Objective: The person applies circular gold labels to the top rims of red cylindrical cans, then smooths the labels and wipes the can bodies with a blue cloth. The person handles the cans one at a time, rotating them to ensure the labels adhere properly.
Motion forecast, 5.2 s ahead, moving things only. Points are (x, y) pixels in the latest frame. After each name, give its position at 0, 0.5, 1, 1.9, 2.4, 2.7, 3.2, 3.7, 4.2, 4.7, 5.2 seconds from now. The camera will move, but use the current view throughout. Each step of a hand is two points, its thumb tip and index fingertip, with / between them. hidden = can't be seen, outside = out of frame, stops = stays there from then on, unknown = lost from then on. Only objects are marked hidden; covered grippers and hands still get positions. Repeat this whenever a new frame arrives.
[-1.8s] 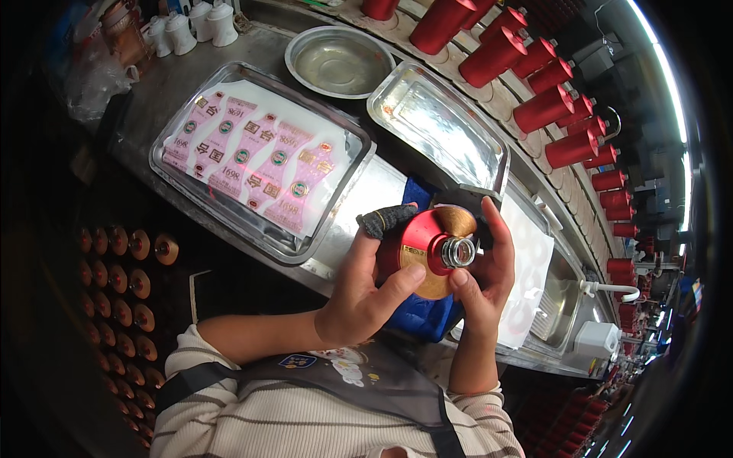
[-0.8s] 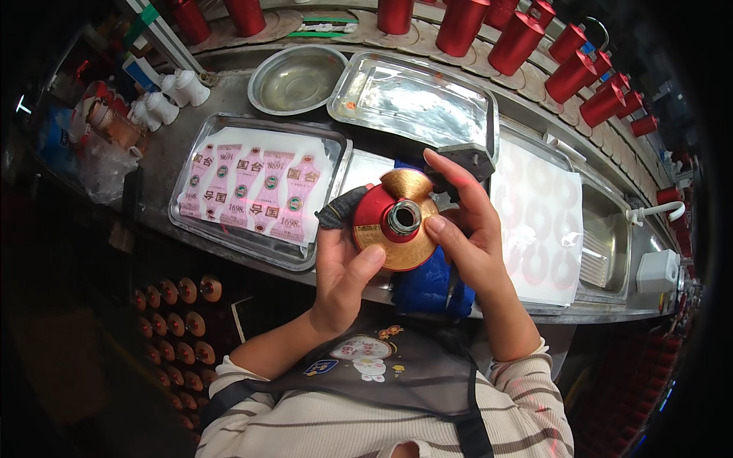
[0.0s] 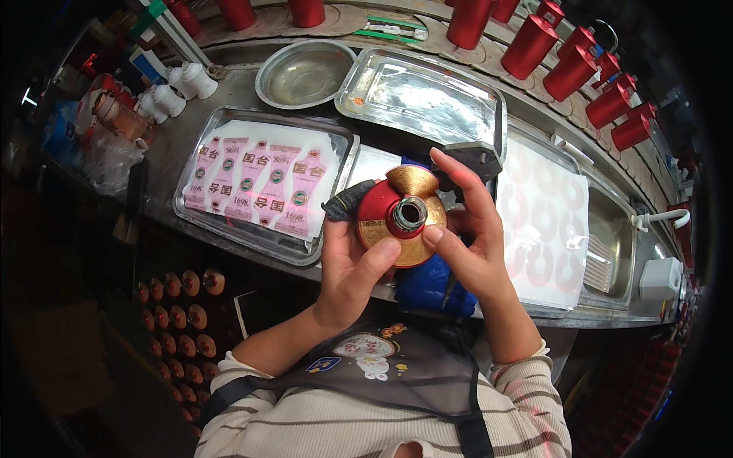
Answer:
red cylindrical bottle: (397, 223) (400, 224) (397, 220) (392, 224) (388, 229) (390, 228) (387, 233) stops
gold ring label: (408, 245) (417, 242) (408, 231) (391, 234) (388, 241) stops
dark blue scraper: hidden hidden hidden (456, 283) (448, 292) (444, 294) (445, 282) (430, 304) stops
left hand: (391, 244)/(373, 182) (400, 291)/(370, 224) (408, 284)/(391, 243) (399, 280)/(397, 166) (390, 258)/(378, 172) (403, 265)/(377, 171) (355, 292)/(390, 172) (375, 259)/(382, 195) (378, 264)/(385, 192) (379, 269)/(384, 196) (379, 267)/(382, 198)
right hand: (426, 230)/(435, 158) (421, 238)/(439, 157) (420, 224)/(434, 148) (422, 211)/(426, 147) (420, 224)/(427, 159) (412, 229)/(422, 161) (438, 213)/(448, 161) (409, 243)/(408, 204) (410, 239)/(410, 201) (403, 260)/(410, 205) (400, 249)/(407, 203)

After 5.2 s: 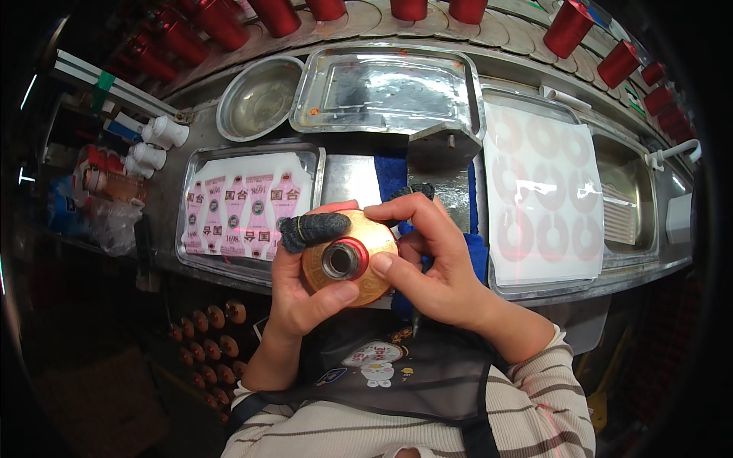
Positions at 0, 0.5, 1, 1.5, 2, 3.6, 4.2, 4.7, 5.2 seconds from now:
red cylindrical bottle: (350, 259) (352, 254) (358, 254) (356, 251) (371, 236) (391, 226) (389, 223) (382, 219) (383, 216)
gold ring label: (353, 261) (355, 256) (364, 255) (363, 251) (378, 233) (400, 220) (396, 215) (389, 210) (388, 215)
dark blue scraper: (416, 321) (434, 295) (435, 257) (433, 240) (388, 291) (422, 273) (430, 263) (411, 293) (407, 279)
left hand: (350, 291)/(340, 219) (359, 286)/(344, 206) (379, 292)/(350, 211) (380, 294)/(352, 209) (405, 268)/(350, 204) (427, 266)/(352, 199) (432, 259)/(349, 193) (418, 254)/(366, 195) (417, 252)/(360, 194)
right hand: (374, 266)/(372, 215) (391, 231)/(392, 186) (421, 246)/(426, 218) (419, 223)/(423, 198) (397, 315)/(370, 316) (407, 271)/(404, 272) (416, 263)/(414, 259) (410, 286)/(389, 291) (396, 273)/(412, 255)

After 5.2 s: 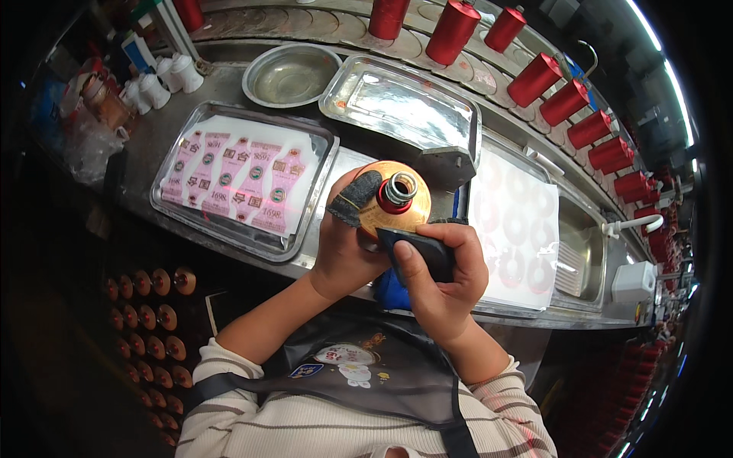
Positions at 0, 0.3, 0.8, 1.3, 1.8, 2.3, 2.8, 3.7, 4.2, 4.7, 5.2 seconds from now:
red cylindrical bottle: (387, 206) (384, 214) (383, 226) (382, 216) (387, 198) (411, 219) (433, 239) (446, 235) (448, 234) (450, 234) (444, 236)
gold ring label: (392, 206) (386, 217) (384, 231) (383, 216) (388, 186) (412, 151) hidden hidden hidden hidden hidden
dark blue scraper: (415, 254) (462, 209) (406, 148) (424, 176) (387, 238) (477, 294) hidden hidden (485, 293) (553, 301) (546, 282)
white cover sheet: (515, 235) (515, 235) (515, 235) (515, 235) (515, 235) (515, 235) (515, 235) (519, 228) (523, 226) (540, 236) (556, 229)
left hand: (406, 246)/(375, 180) (399, 260)/(381, 185) (383, 280)/(390, 188) (398, 258)/(379, 180) (403, 224)/(373, 173) (434, 231)/(384, 156) (460, 224)/(422, 191) (456, 218)/(421, 190) (446, 219)/(417, 197) (451, 220)/(421, 193) (438, 211)/(412, 197)
right hand: (405, 248)/(425, 233) (453, 193)/(465, 183) (389, 161)/(389, 142) (416, 189)/(417, 168) (390, 268)/(376, 261) (476, 274)/(471, 268) (421, 315)/(459, 249) (470, 275)/(479, 267) (496, 255)/(495, 256) (557, 264)/(571, 262) (564, 252)/(562, 256)

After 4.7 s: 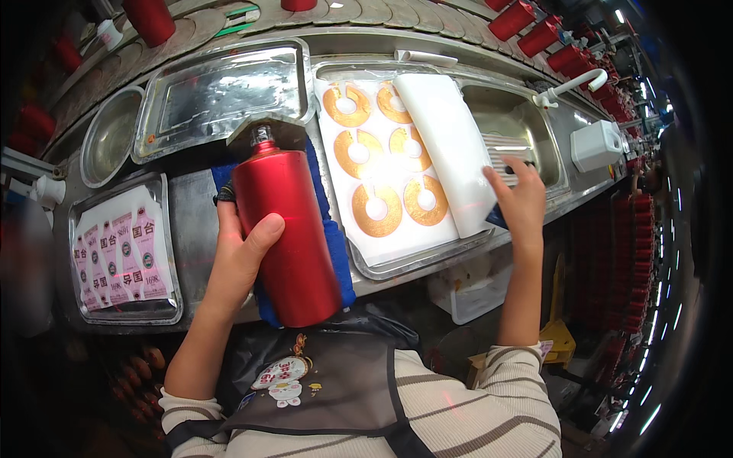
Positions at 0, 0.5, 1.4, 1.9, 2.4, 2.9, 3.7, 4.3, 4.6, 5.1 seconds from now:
red cylindrical bottle: (286, 229) (285, 232) (263, 237) (284, 234) stops
dark blue scraper: (499, 215) (480, 197) (519, 180) (528, 176) (530, 174) (519, 173) (587, 136) outside (344, 83) (344, 111)
white cover sheet: (447, 149) (460, 132) hidden hidden hidden hidden hidden hidden hidden hidden
gold-striped decal sheet: (510, 156) (510, 156) (510, 156) (495, 162) (500, 158) (493, 160) (559, 127) outside (235, 68) (231, 92)
left hand: (276, 214)/(256, 185) (261, 210)/(251, 193) (210, 222)/(215, 195) (253, 230)/(231, 196) (261, 223)/(239, 198) (263, 228)/(238, 194) (178, 204)/(194, 178) (176, 59)/(198, 60) (170, 115)/(163, 101) (172, 123)/(164, 117)
right hand: (486, 171)/(505, 161) (489, 154)/(489, 159) (555, 211)/(561, 209) (523, 156)/(527, 162) (524, 153)/(526, 157) (519, 156)/(522, 157) (592, 109)/(593, 109) outside (326, 55)/(323, 59) (324, 73)/(325, 69)

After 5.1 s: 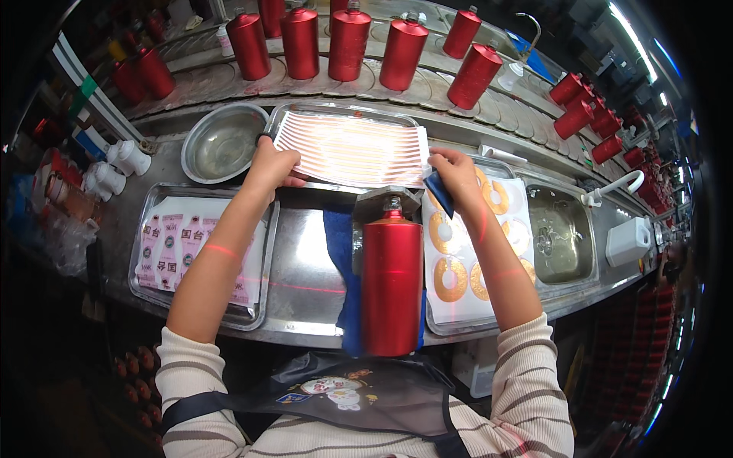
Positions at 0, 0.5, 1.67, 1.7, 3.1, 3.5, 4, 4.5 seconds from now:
red cylindrical bottle: (392, 282) (392, 282) (392, 282) (392, 282) (392, 282) (392, 282) (376, 278) (377, 278)
dark blue scraper: (439, 192) (442, 214) (501, 283) (501, 282) (477, 320) hidden hidden hidden
pink and gold printed label: (148, 252) (148, 252) (146, 251) (146, 251) (224, 146) (217, 149) (293, 276) (374, 294)
left hand: (296, 156)/(286, 147) (258, 164)/(256, 155) (149, 229)/(137, 216) (148, 228)/(137, 216) (215, 129)/(208, 124) (211, 124)/(204, 126) (266, 264)/(253, 227) (378, 231)/(378, 205)
right hand: (431, 157)/(430, 152) (427, 185)/(422, 182) (494, 238)/(486, 228) (494, 238)/(486, 228) (470, 279)/(464, 271) (433, 332)/(437, 285) (403, 340)/(407, 273) (412, 342)/(415, 272)

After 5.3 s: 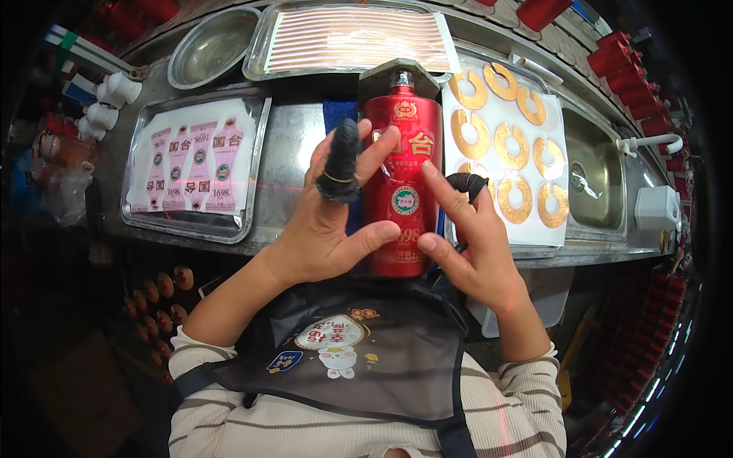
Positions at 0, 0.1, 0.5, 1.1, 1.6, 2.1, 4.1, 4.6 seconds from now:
left hand: (398, 233)/(389, 138) (403, 243)/(393, 139) (396, 267)/(342, 128) (406, 248)/(401, 149) (405, 254)/(407, 155) (403, 259)/(395, 148) (388, 246)/(388, 144) (393, 257)/(399, 156)
right hand: (419, 245)/(427, 169) (416, 248)/(425, 169) (429, 237)/(442, 152) (410, 218)/(417, 125) (410, 235)/(421, 147) (409, 230)/(414, 136) (430, 234)/(437, 151) (420, 260)/(430, 164)

